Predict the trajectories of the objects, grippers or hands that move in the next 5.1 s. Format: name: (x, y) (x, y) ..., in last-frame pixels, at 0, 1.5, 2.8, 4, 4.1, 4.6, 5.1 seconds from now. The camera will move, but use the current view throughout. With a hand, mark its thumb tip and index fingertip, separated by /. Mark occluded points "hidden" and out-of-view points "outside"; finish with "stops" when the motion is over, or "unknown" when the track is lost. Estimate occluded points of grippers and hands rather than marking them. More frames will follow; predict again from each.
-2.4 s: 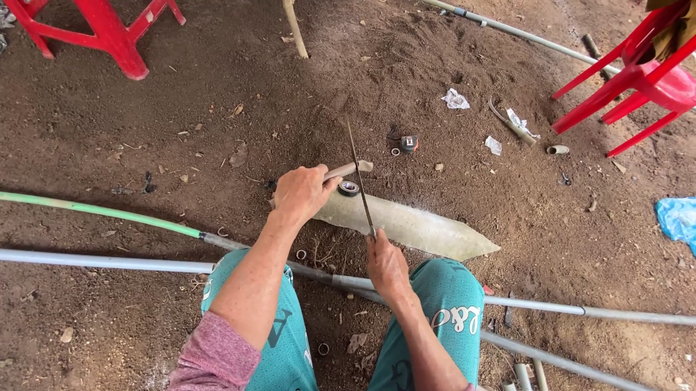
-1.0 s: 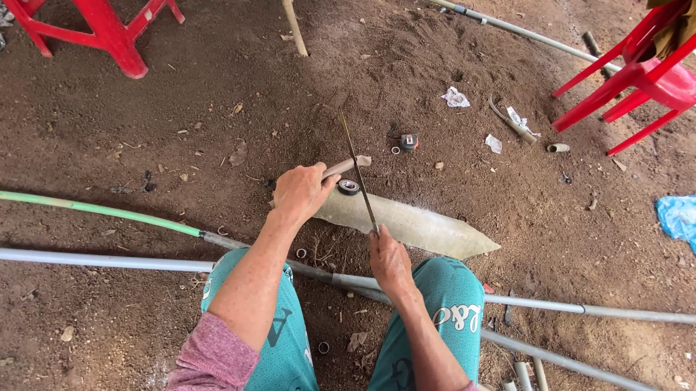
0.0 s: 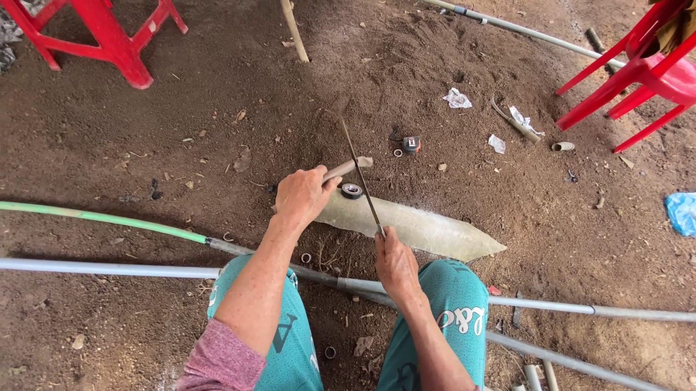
hacksaw blade with wrapped handle: (363, 181) (389, 163) (389, 173) (406, 194) (405, 191) (405, 181) (403, 170)
short gray-brown pipe piece: (332, 174) (372, 180) (363, 172) (371, 178) stops
left hand: (329, 178)/(323, 186) (376, 185)/(361, 195) (364, 176)/(352, 187) (374, 184)/(360, 192) (374, 184)/(359, 191) (380, 188)/(366, 194) (375, 182)/(365, 192)
right hand: (379, 237)/(378, 238) (412, 218)/(411, 225) (414, 226)/(416, 213) (428, 250)/(436, 238) (427, 251)/(431, 251) (429, 233)/(431, 243) (431, 229)/(421, 237)

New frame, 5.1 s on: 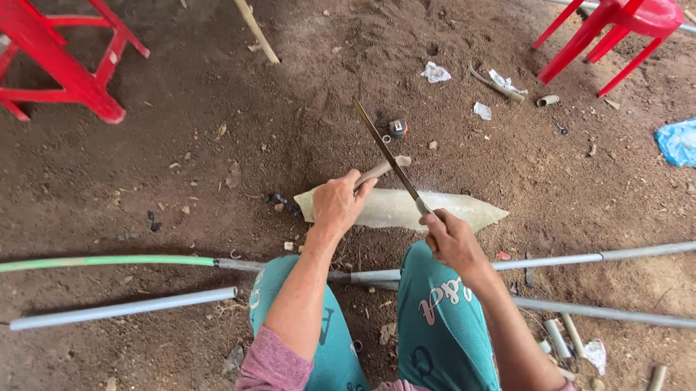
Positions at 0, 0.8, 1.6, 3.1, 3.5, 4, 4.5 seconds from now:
hacksaw blade with wrapped handle: (393, 162) (396, 177) (384, 158) (364, 150) (363, 157) (385, 157) (386, 144)
short gray-brown pipe piece: (367, 176) (361, 186) (361, 180) (351, 172) (345, 168) (345, 175) (350, 175)
left hand: (367, 179)/(359, 190) (362, 189)/(351, 197) (361, 186)/(350, 193) (353, 179)/(344, 187) (347, 175)/(337, 185) (350, 180)/(340, 188) (353, 182)/(342, 190)
right hand: (430, 216)/(422, 226) (436, 226)/(410, 234) (406, 224)/(398, 222) (392, 196)/(392, 208) (391, 207)/(389, 218) (419, 192)/(395, 216) (400, 206)/(412, 198)

